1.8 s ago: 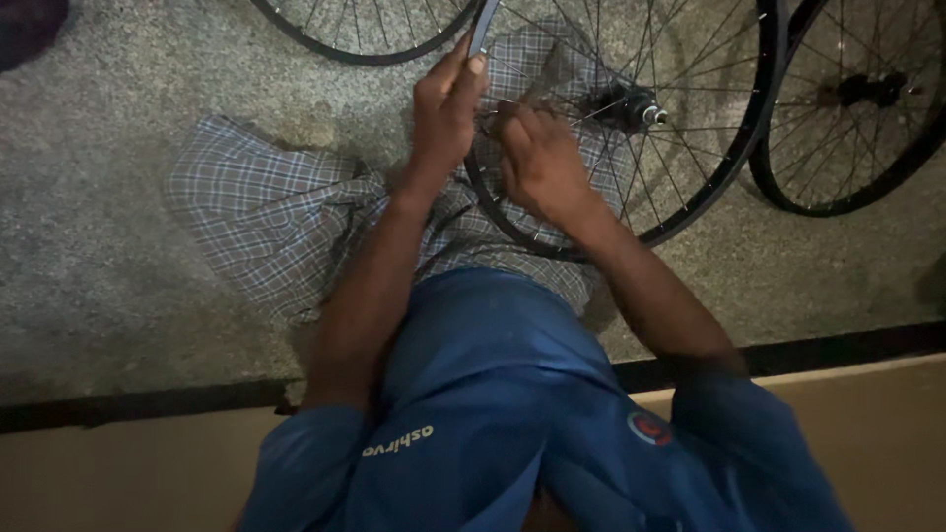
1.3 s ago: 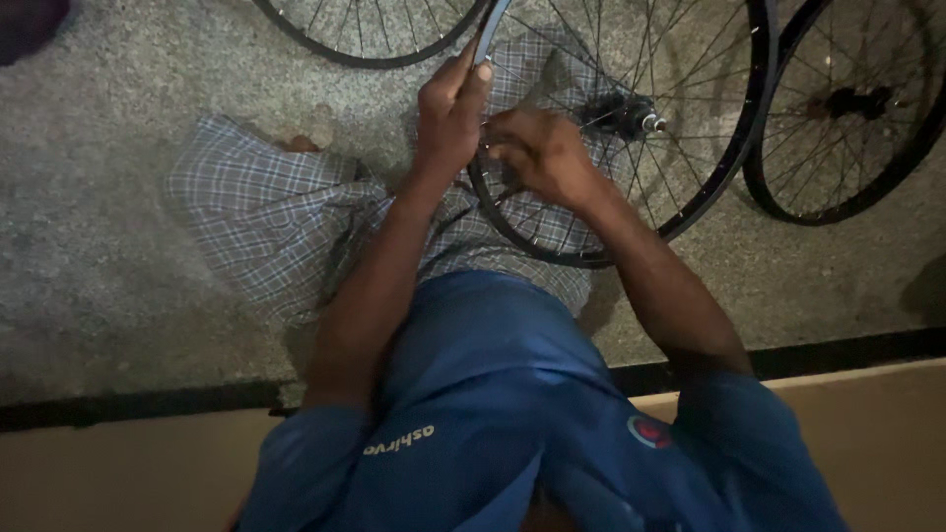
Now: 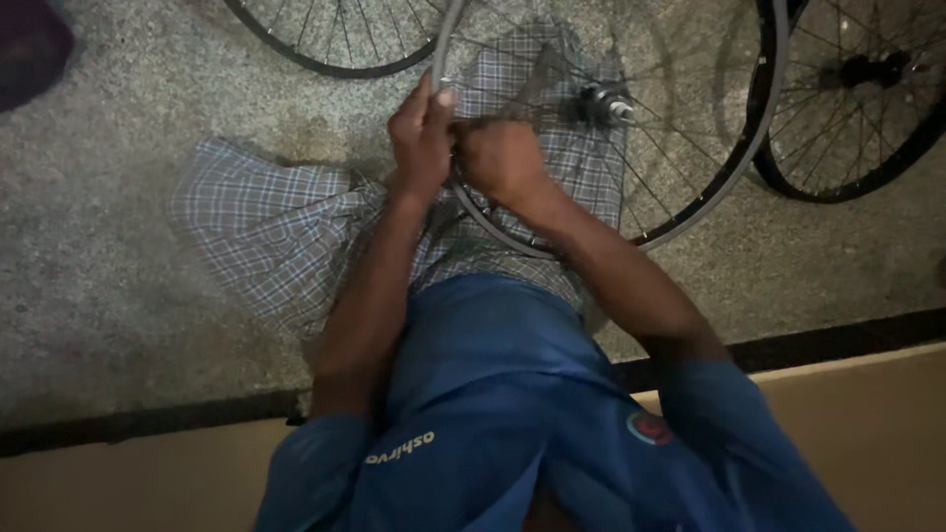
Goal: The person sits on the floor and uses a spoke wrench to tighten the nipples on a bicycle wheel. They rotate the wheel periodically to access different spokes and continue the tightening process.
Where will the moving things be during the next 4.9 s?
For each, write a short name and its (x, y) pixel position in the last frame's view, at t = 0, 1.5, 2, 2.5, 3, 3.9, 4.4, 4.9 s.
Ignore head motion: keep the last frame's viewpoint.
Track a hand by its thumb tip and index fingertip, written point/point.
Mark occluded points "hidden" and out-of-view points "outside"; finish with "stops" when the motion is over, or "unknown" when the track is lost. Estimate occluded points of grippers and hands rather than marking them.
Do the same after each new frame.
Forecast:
right hand: (460, 147)/(456, 138) (475, 164)/(471, 144) (476, 173)/(469, 146) (492, 171)/(467, 141) (477, 162)/(470, 141) (478, 158)/(474, 138) (481, 168)/(474, 155) (491, 142)/(485, 136)

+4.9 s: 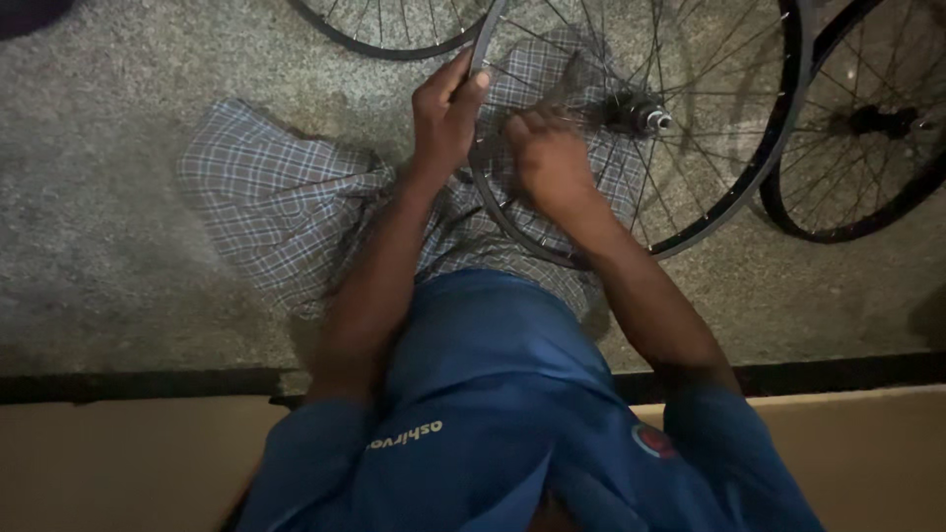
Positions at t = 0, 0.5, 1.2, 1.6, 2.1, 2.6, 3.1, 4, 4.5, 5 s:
black spoked bicycle wheel with silver axle: (636, 114) (638, 120) (614, 117) (631, 114) (627, 117) (623, 115) (641, 105) (632, 112) stops
small round metal spoke wrench: hidden hidden (466, 165) (485, 148) (482, 152) (481, 153) (478, 164) (479, 151) (476, 146) (486, 153)
left hand: (483, 77)/(478, 42) (493, 76)/(485, 43) (451, 108)/(454, 86) (473, 92)/(470, 65) (472, 93)/(467, 66) (473, 98)/(466, 69) (463, 103)/(455, 69) (469, 106)/(462, 62) (458, 101)/(459, 66) (474, 102)/(469, 64)
right hand: (518, 141)/(513, 133) (504, 146)/(496, 126) (475, 169)/(482, 161) (490, 170)/(485, 136) (496, 167)/(481, 134) (487, 161)/(485, 135) (492, 170)/(487, 147) (488, 146)/(492, 141) (487, 158)/(493, 141) (489, 160)/(487, 141)

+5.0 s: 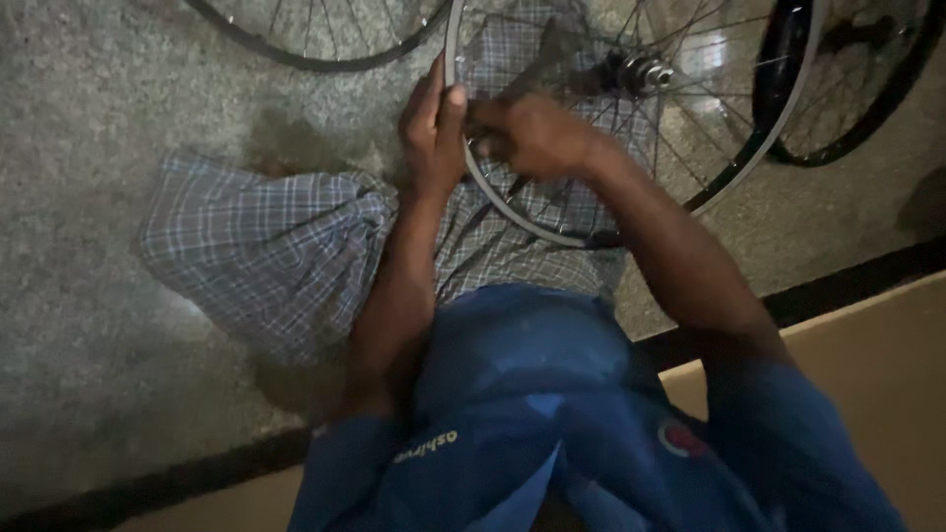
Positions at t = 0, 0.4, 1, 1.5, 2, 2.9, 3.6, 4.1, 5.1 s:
black spoked bicycle wheel with silver axle: (634, 71) (634, 67) (622, 44) (636, 74) (637, 73) (628, 84) (632, 81) (631, 81) (620, 83)
small round metal spoke wrench: (479, 145) (474, 131) (511, 143) (492, 161) (491, 158) (485, 160) (482, 171) (487, 157) (497, 148)
left hand: (458, 92)/(445, 49) (459, 95)/(443, 53) (446, 73)/(430, 35) (464, 77)/(444, 30) (464, 81)/(438, 32) (464, 86)/(439, 32) (464, 87)/(439, 37) (466, 85)/(445, 33) (449, 76)/(427, 27)
right hand: (484, 152)/(477, 131) (480, 136)/(489, 125) (514, 166)/(525, 147) (502, 175)/(501, 167) (508, 185)/(490, 146) (487, 184)/(478, 150) (498, 181)/(496, 166) (502, 173)/(497, 165) (506, 155)/(503, 141)

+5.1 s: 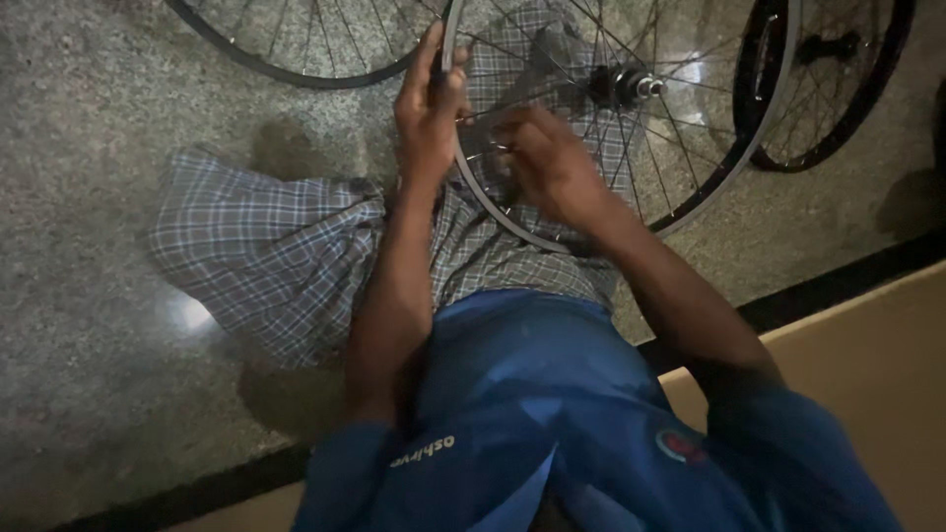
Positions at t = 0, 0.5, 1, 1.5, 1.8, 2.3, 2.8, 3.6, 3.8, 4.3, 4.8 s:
black spoked bicycle wheel with silver axle: (621, 84) (641, 83) (645, 88) (643, 77) (639, 80) (631, 80) (631, 85) (635, 83) (632, 86) (639, 89) (628, 92)
small round metal spoke wrench: (501, 148) (500, 150) (497, 156) (497, 161) (496, 164) (496, 169) (496, 168) (508, 167) (498, 170) (508, 171) (501, 176)
left hand: (453, 78)/(430, 29) (466, 101)/(457, 61) (477, 96)/(465, 57) (479, 98)/(461, 53) (469, 99)/(461, 57) (468, 96)/(459, 56) (462, 100)/(453, 59) (478, 98)/(471, 54) (481, 96)/(473, 50) (483, 103)/(476, 61) (479, 106)/(467, 67)
right hand: (510, 155)/(507, 141) (524, 160)/(516, 140) (509, 164)/(497, 148) (519, 171)/(512, 152) (519, 165)/(519, 144) (503, 160)/(503, 141) (512, 182)/(509, 158) (522, 194)/(519, 161) (500, 168)/(507, 151) (517, 199)/(511, 155) (515, 199)/(500, 160)

